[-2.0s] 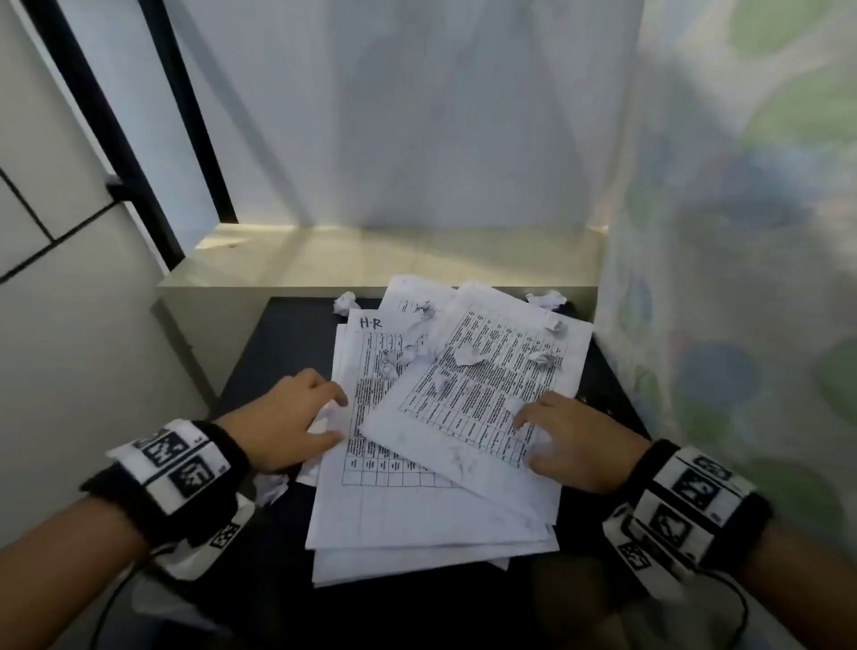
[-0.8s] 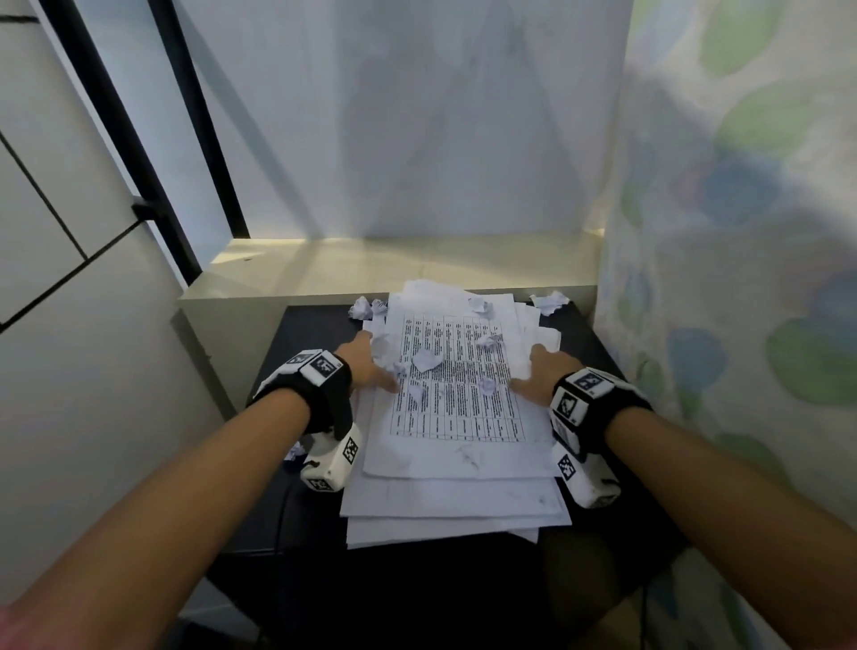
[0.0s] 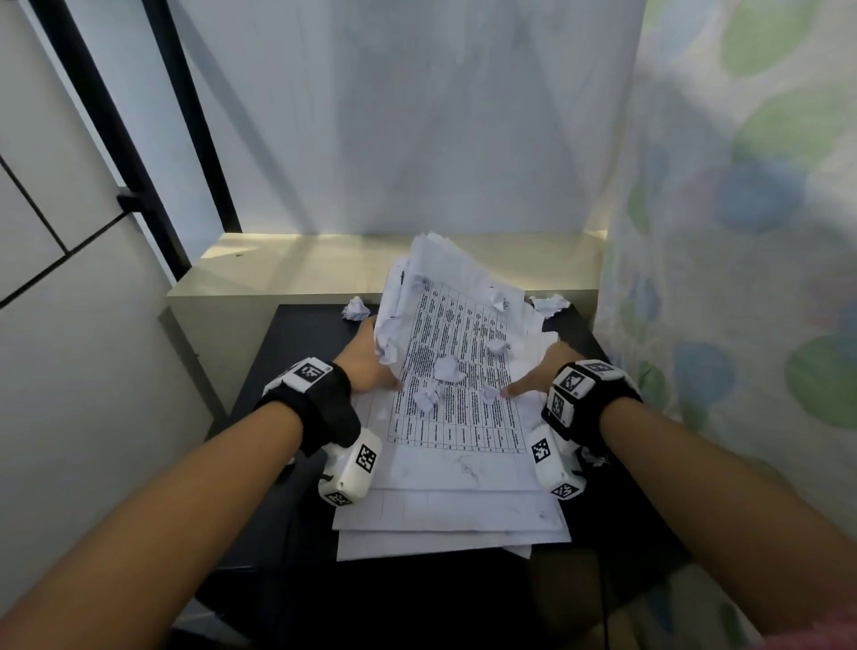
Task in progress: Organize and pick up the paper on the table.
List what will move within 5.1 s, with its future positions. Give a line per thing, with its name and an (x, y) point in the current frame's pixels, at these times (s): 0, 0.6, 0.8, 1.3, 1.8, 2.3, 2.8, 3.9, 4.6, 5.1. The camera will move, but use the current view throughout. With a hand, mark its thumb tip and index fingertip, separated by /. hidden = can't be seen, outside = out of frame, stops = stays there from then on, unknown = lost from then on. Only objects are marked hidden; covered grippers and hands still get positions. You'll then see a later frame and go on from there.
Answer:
stack of printed paper sheets: (453, 409) (453, 417) (453, 415) (453, 388) (451, 267) (451, 235) (447, 234) (443, 262) (451, 273) (444, 272)
left hand: (396, 387)/(383, 321) (433, 338)/(404, 327) (393, 350)/(393, 337) (384, 339)/(377, 312) (371, 271)/(367, 233) (389, 236)/(346, 202) (354, 219)/(330, 167) (369, 253)/(341, 212) (356, 248)/(344, 222) (359, 250)/(328, 206)
right hand: (491, 395)/(538, 370) (499, 391)/(535, 383) (504, 396)/(521, 375) (501, 364)/(522, 330) (510, 288)/(518, 252) (517, 266)/(529, 225) (511, 237)/(530, 221) (510, 247)/(525, 212) (523, 234)/(536, 198) (509, 258)/(518, 229)

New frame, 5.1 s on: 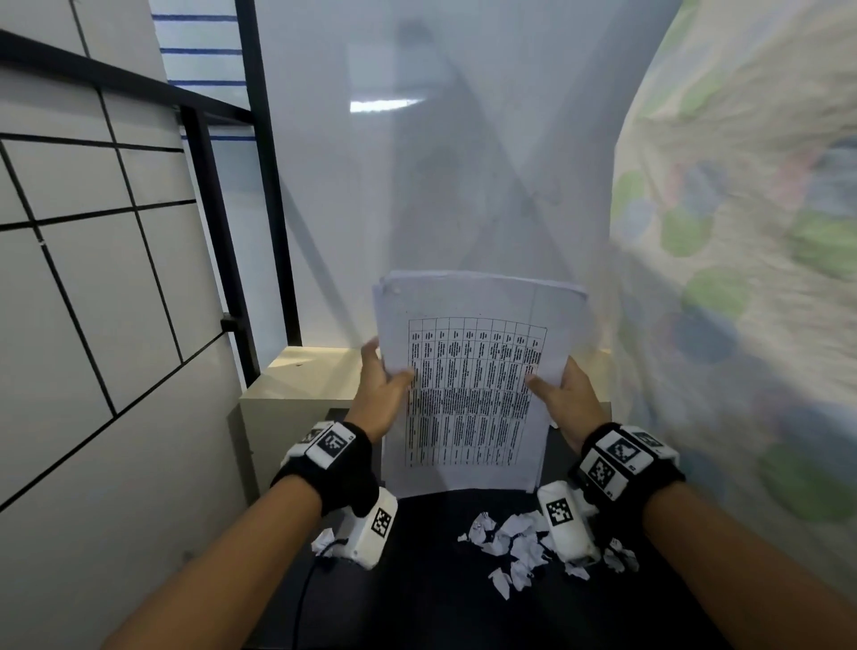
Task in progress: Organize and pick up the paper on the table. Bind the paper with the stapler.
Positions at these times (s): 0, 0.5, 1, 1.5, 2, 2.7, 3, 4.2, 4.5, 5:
left hand: (409, 367)/(388, 335) (459, 307)/(467, 244) (412, 317)/(393, 294) (373, 311)/(374, 313) (382, 296)/(382, 303) (406, 325)/(405, 318) (408, 329)/(404, 304) (405, 303)/(400, 293) (404, 299)/(398, 290) (412, 302)/(407, 297)
right hand: (524, 375)/(531, 352) (520, 372)/(530, 366) (519, 371)/(524, 350) (528, 358)/(532, 336) (529, 357)/(532, 335) (527, 356)/(531, 335) (528, 346)/(536, 324) (514, 388)/(521, 366) (539, 408)/(547, 384) (619, 540)/(641, 530)

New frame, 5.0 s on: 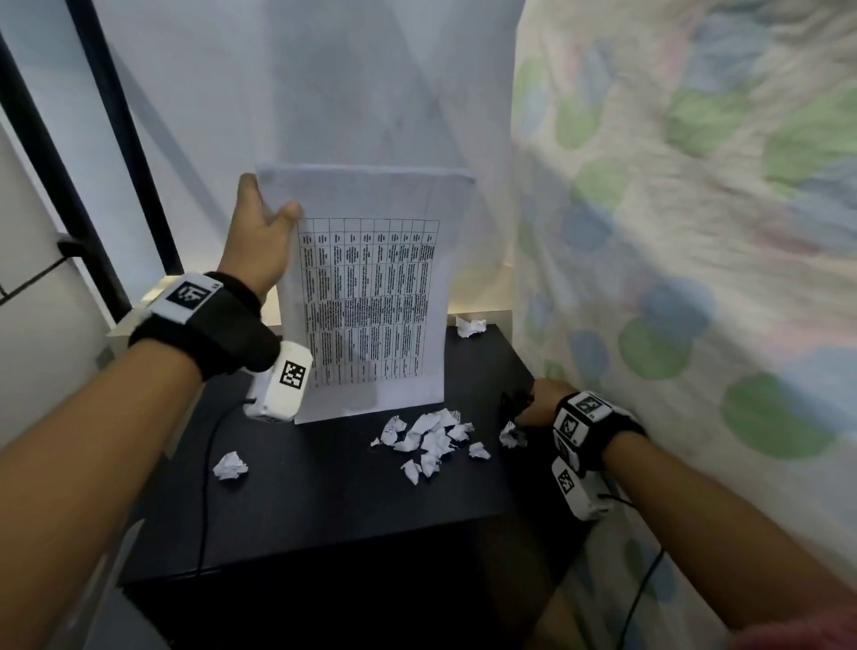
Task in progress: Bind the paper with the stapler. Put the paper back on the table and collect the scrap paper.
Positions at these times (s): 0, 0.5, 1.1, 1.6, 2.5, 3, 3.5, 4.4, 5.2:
stack of printed paper sheets: (366, 292) (346, 281) (360, 308) (373, 373) (373, 407) (389, 427) (393, 434) (373, 344) (363, 287)
black stapler: (516, 405) (517, 353) (490, 301) (451, 237) (396, 278) (424, 281) (430, 281) (489, 377) hidden
left hand: (296, 200)/(288, 192) (259, 183)/(251, 171) (267, 198)/(262, 182) (357, 273)/(362, 278) (354, 303)/(353, 303) (375, 329)/(382, 298) (367, 312)/(370, 286) (299, 223)/(302, 204) (267, 165)/(274, 136)
right hand: (514, 423)/(532, 413) (501, 365)/(515, 376) (473, 287)/(470, 287) (424, 218)/(439, 208) (370, 257)/(369, 266) (398, 266)/(392, 277) (415, 254)/(411, 261) (471, 391)/(504, 371) (428, 280)/(429, 250)

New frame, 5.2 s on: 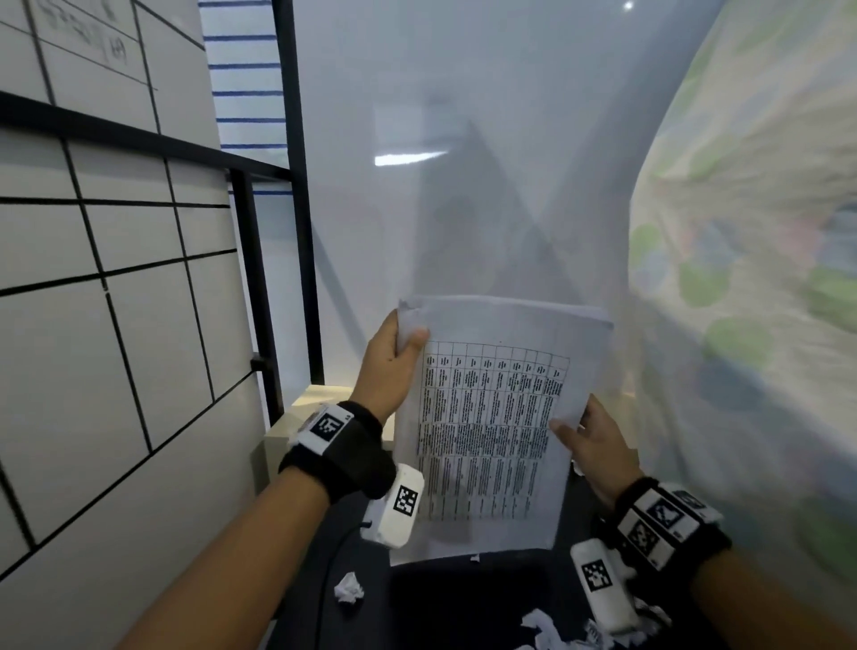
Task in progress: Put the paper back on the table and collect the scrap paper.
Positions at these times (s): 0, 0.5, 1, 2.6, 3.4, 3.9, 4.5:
stack of printed paper sheets: (489, 426) (487, 456) (468, 485) (527, 429) (511, 430) (511, 440) (402, 536)
crumpled paper ball: hidden hidden hidden (421, 456) (492, 523) (541, 530) (541, 530)
left hand: (423, 326)/(431, 306) (424, 436)/(429, 429) (386, 434)/(389, 442) (423, 456)/(407, 434) (559, 554)/(502, 516) (485, 492)/(481, 484) (337, 568)/(332, 516)
right hand: (549, 421)/(550, 392) (550, 449)/(545, 447) (522, 436)/(514, 425) (578, 479)/(565, 476) (576, 475)/(565, 469) (579, 479)/(572, 476) (465, 567)/(454, 576)

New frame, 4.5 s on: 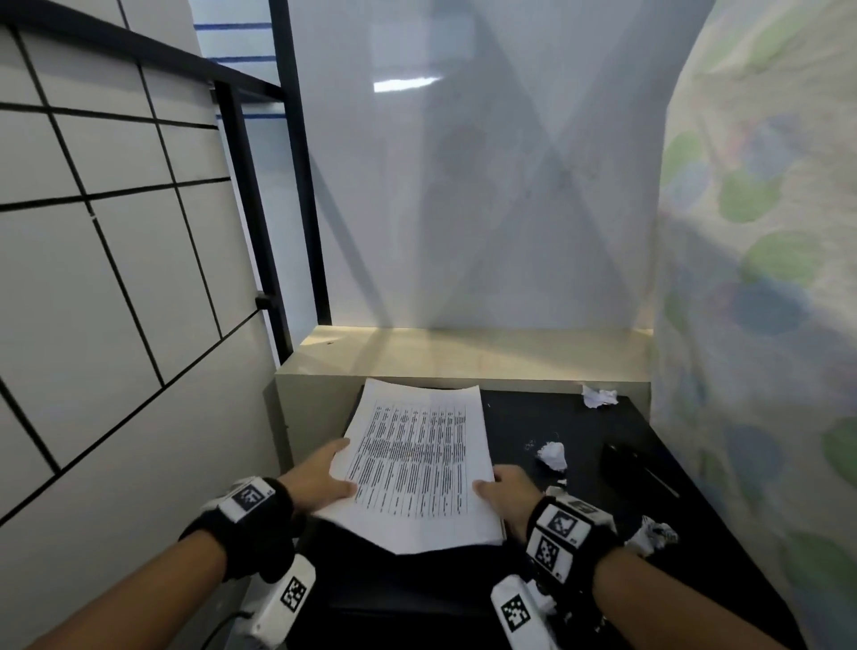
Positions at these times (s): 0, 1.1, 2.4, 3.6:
bunch of crumpled paper scraps: (649, 539) (613, 576) (583, 547) (393, 473)
left hand: (355, 490)/(347, 444) (602, 641)/(590, 520) (574, 582)/(570, 507) (333, 428)/(338, 430)
right hand: (478, 489)/(468, 497) (662, 631)/(613, 521) (586, 584)/(566, 529) (389, 492)/(388, 475)

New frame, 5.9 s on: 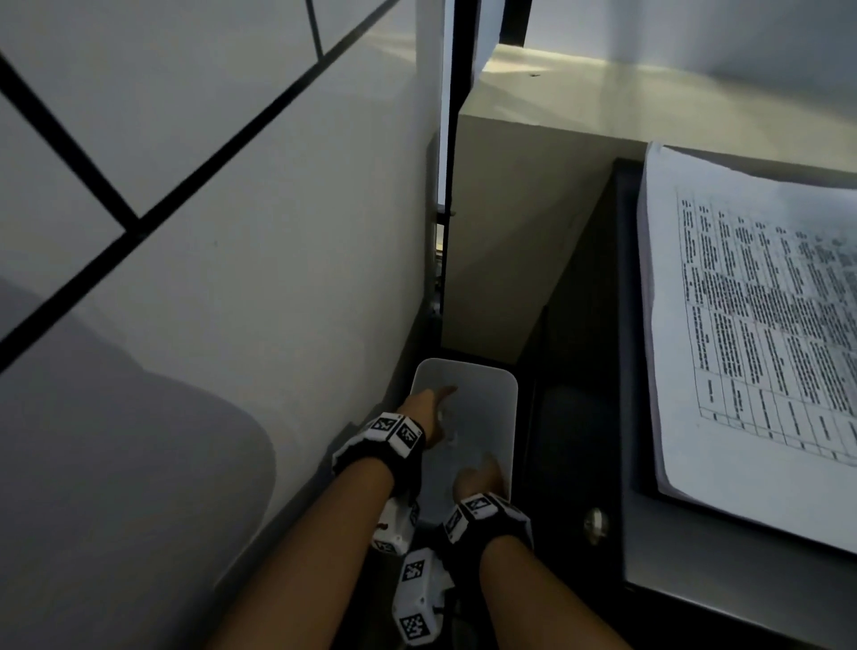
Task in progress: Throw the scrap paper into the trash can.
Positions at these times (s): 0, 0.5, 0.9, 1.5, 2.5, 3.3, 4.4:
left hand: (441, 420)/(453, 380) (408, 451)/(415, 437) unknown

